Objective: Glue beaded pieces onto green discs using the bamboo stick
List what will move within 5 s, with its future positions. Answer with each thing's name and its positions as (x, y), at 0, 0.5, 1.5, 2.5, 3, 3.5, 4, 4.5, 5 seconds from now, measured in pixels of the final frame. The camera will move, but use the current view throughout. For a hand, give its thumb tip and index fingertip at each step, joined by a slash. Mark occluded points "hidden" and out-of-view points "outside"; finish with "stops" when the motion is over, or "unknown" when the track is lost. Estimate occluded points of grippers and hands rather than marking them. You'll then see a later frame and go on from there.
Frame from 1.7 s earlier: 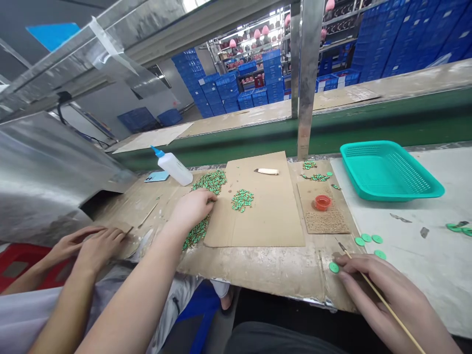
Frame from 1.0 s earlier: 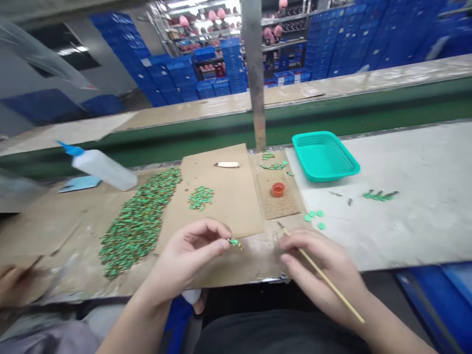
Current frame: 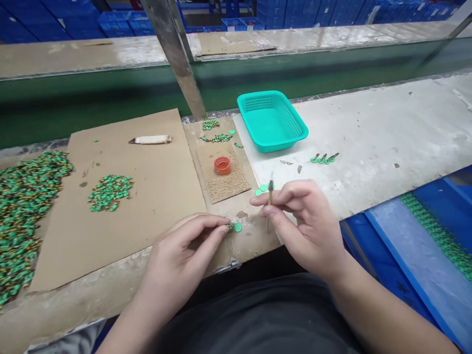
bamboo stick with metal tip: (270, 200) (270, 196) (271, 199) (268, 185) (253, 186) (277, 187) (276, 186) (250, 188) (276, 189)
green and gold beaded piece: (231, 226) (235, 224) (238, 223) (243, 226) stops
left hand: (225, 227)/(227, 229) (230, 224)/(229, 227) (234, 226)/(234, 228) (239, 227)/(241, 227) (238, 227)/(240, 230) (238, 227)/(239, 229) (238, 227)/(240, 229) (237, 228)/(240, 231) (235, 231)/(239, 224)
right hand: (268, 208)/(270, 205) (263, 207)/(262, 210) (264, 213)/(261, 215) (244, 222)/(244, 220) (241, 224)/(236, 221) (243, 220)/(254, 228) (243, 219)/(247, 225) (240, 220)/(239, 224) (250, 221)/(257, 231)

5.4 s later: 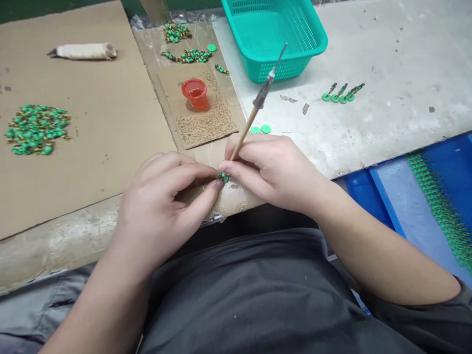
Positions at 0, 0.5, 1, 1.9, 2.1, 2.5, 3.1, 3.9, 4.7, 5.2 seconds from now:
bamboo stick with metal tip: (255, 109) (235, 124) (414, 126) (469, 135) (415, 81) (385, 77) (451, 67) hidden hidden (186, 7)
green disc: (223, 178) (223, 178) (223, 178) (314, 93) (315, 92) (316, 91) (316, 99) stops
green and gold beaded piece: (221, 176) (219, 176) (218, 176) (318, 84) (318, 85) (318, 84) (320, 91) stops
green disc: (265, 142) (265, 142) (265, 142) (265, 142) (265, 142) (265, 142) (265, 142) hidden (188, 169) hidden
left hand: (216, 178)/(218, 178) (218, 178)/(215, 185) (209, 181)/(217, 175) (318, 78)/(313, 90) (317, 79)/(311, 89) (319, 78)/(314, 90) (309, 42)/(295, 69) (212, 178)/(227, 177) (180, 197)/(197, 183) unknown
right hand: (217, 166)/(229, 181) (210, 172)/(214, 179) (305, 147)/(299, 164) (407, 128)/(387, 149) (379, 92)/(373, 112) (354, 86)/(350, 102) (410, 69)/(388, 88) (448, 128)/(389, 116) outside (167, 47)/(191, 70)

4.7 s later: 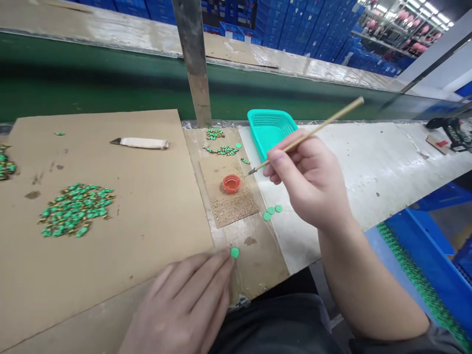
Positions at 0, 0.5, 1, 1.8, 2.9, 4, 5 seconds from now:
bamboo stick with metal tip: (304, 138) (253, 156) (255, 153) (282, 213) (297, 243) (291, 245) (244, 149)
right hand: (267, 157)/(271, 165) (233, 168)/(248, 183) (232, 166)/(247, 181) (248, 217)/(252, 227) (255, 246)/(257, 258) (249, 251)/(251, 262) (227, 167)/(239, 179)

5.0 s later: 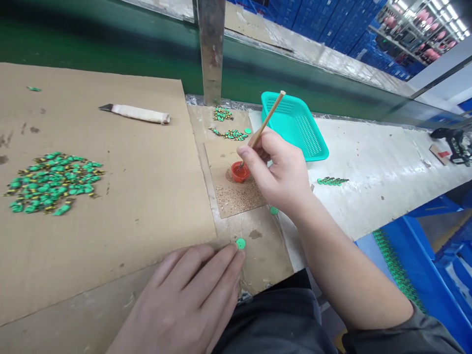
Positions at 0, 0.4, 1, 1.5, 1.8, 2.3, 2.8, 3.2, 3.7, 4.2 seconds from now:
bamboo stick with metal tip: (262, 130) (283, 130) (257, 158) (305, 234) (306, 242) (300, 239) (302, 233) (329, 233) (287, 269) (292, 275)
left hand: (226, 282)/(242, 264) (226, 282)/(242, 267) (229, 281)/(243, 264) (229, 281)/(247, 261) (233, 279)/(246, 259) (234, 280)/(246, 261) (232, 280)/(250, 262) (235, 277)/(247, 258) (236, 277)/(249, 265) (231, 286)/(237, 267)
right hand: (239, 149)/(252, 164) (242, 154)/(257, 174) (235, 176)/(253, 195) (262, 240)/(269, 252) (255, 247)/(264, 261) (253, 247)/(262, 262) (255, 244)/(264, 256) (282, 238)/(280, 243) (270, 254)/(251, 252) (276, 269)/(260, 270)

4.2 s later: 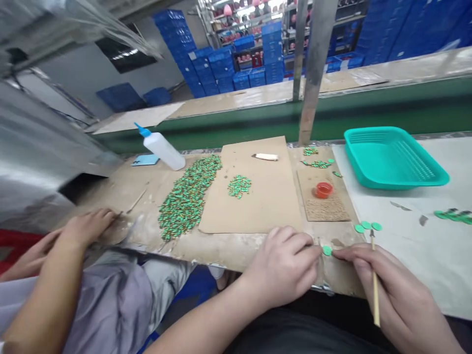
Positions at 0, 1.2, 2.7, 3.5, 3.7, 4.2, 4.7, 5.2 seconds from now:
bamboo stick with metal tip: (375, 275) (376, 278) (398, 236) (398, 236) (396, 237) (399, 238) (375, 213) (351, 215)
green and gold beaded piece: hidden (221, 202) (337, 232) (341, 240) (342, 240) (352, 245) (351, 249) (350, 249)
left hand: (313, 261)/(318, 253) (228, 188)/(220, 203) (324, 233)/(312, 231) (326, 239)/(324, 241) (326, 240)/(325, 242) (331, 245)/(337, 246) (330, 243)/(331, 242) (329, 242)/(327, 243)
right hand: (355, 264)/(339, 259) (351, 262)/(339, 261) (384, 261)/(360, 215) (373, 243)/(367, 243) (373, 243)/(368, 247) (363, 245)/(364, 255) (334, 232)/(342, 246) (334, 234)/(335, 245)

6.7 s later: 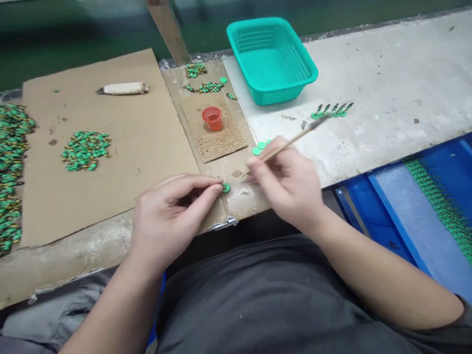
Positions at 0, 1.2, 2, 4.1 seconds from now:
bamboo stick with metal tip: (289, 144) (351, 183) (393, 161) (210, 64)
green disc: (226, 187) (324, 127) (339, 122) (339, 122)
green and gold beaded piece: (223, 185) (331, 118) (346, 116) (346, 116)
left hand: (218, 187)/(220, 187) (334, 112)/(325, 124) (299, 99)/(283, 114) (208, 203)/(224, 195)
right hand: (243, 163)/(252, 178) (333, 184)/(327, 196) (384, 177)/(375, 179) (191, 80)/(205, 99)

